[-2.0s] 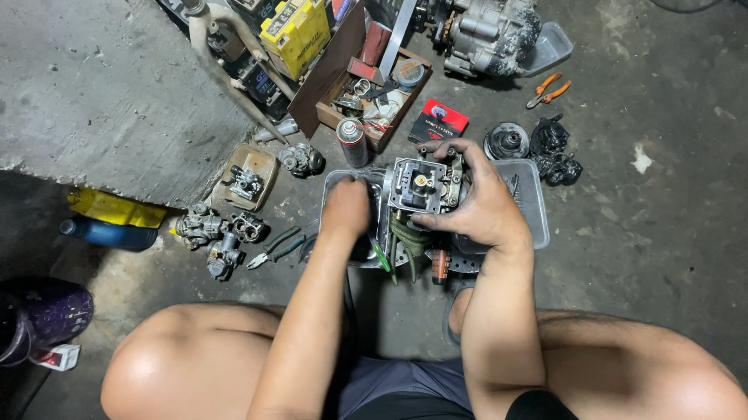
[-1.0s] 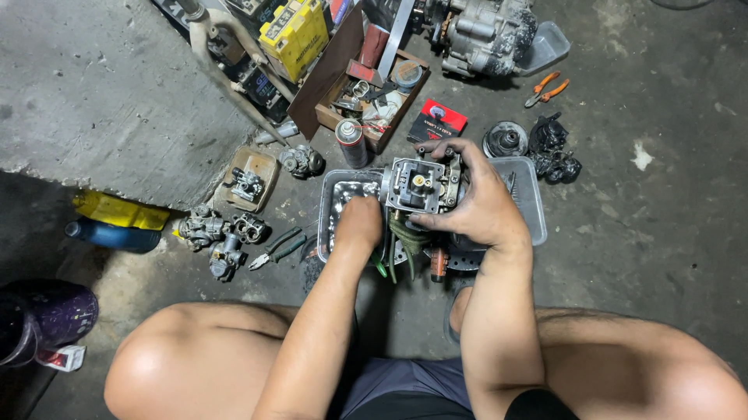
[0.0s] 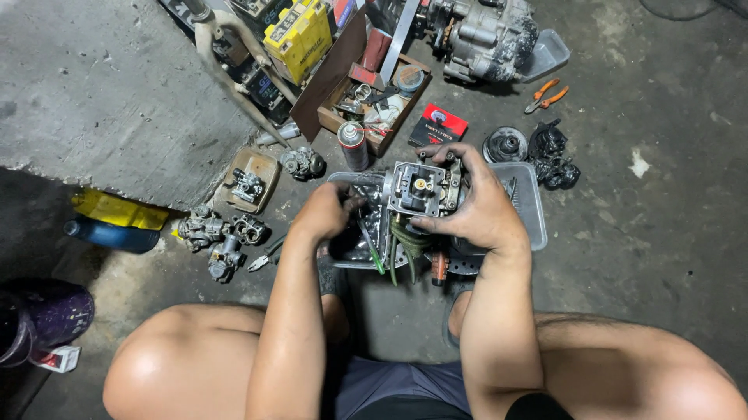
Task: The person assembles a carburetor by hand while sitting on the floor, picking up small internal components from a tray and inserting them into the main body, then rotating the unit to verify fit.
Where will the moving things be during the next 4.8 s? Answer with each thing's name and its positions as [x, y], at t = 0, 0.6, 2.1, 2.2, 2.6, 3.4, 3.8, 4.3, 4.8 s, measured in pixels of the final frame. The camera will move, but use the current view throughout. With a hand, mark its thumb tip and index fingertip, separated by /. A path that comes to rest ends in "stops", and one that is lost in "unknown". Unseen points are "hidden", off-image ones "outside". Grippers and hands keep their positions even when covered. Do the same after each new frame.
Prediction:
metal carburetor with black float and green hoses: [422, 190] [422, 185] [425, 172] [425, 172] [425, 171] [427, 171] [431, 171] [434, 167] [439, 174]
small metal float pin: hidden [373, 169] [382, 180] [382, 180] [383, 178] [388, 180] [394, 181] [399, 178] [403, 179]
left hand: [358, 201]/[358, 204] [366, 159]/[367, 149] [377, 176]/[379, 177] [376, 174]/[377, 177] [381, 173]/[380, 178] [383, 176]/[385, 181] [390, 181]/[390, 181] [396, 173]/[393, 176] [401, 174]/[401, 182]
right hand: [416, 226]/[439, 165] [413, 221]/[442, 161] [409, 204]/[447, 149] [412, 205]/[450, 149] [410, 205]/[448, 149] [413, 205]/[454, 151] [412, 203]/[457, 155] [413, 201]/[460, 151] [415, 204]/[428, 139]

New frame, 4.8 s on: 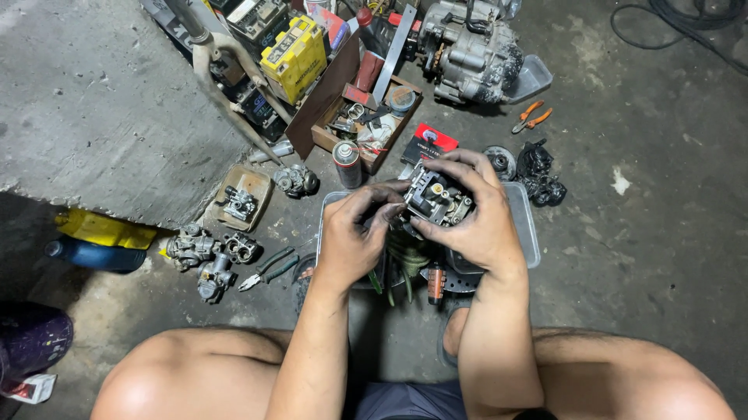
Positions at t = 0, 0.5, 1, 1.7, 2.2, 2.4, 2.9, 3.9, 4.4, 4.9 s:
left hand: [402, 198]/[402, 206] [404, 200]/[406, 207] [402, 198]/[402, 205] [405, 200]/[404, 206] [406, 199]/[410, 184] [406, 200]/[415, 188] [407, 205]/[412, 191] [404, 213]/[409, 190] [403, 215]/[409, 193] [401, 216]/[403, 193]
right hand: [414, 226]/[427, 163] [417, 226]/[426, 167] [417, 224]/[455, 181] [415, 219]/[450, 171] [417, 219]/[451, 172] [415, 219]/[449, 173] [414, 224]/[445, 174] [414, 230]/[441, 176] [414, 232]/[436, 174] [411, 234]/[423, 191]

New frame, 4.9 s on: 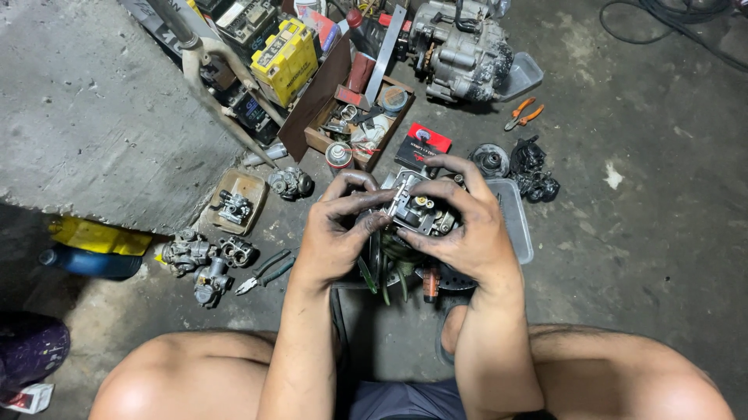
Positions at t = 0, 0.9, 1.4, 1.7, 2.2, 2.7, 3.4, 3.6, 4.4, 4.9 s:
metal carburetor with black float and green hoses: [422, 205] [425, 207] [423, 209] [432, 213] [422, 197] [414, 188] [400, 209] [404, 219] [415, 232] [408, 244]
left hand: [391, 215]/[392, 191] [399, 211]/[396, 191] [397, 207]/[391, 198] [404, 216]/[399, 208] [392, 194]/[393, 184] [425, 206]/[386, 179] [371, 191]/[370, 173] [385, 200]/[386, 184] [397, 216]/[399, 199] [402, 229]/[386, 187]
right hand: [401, 232]/[412, 189] [403, 234]/[412, 192] [400, 233]/[411, 195] [403, 238]/[423, 183] [394, 213]/[437, 168] [406, 198]/[434, 161] [422, 211]/[434, 168] [418, 214]/[422, 180] [427, 228]/[429, 193] [408, 271]/[404, 195]

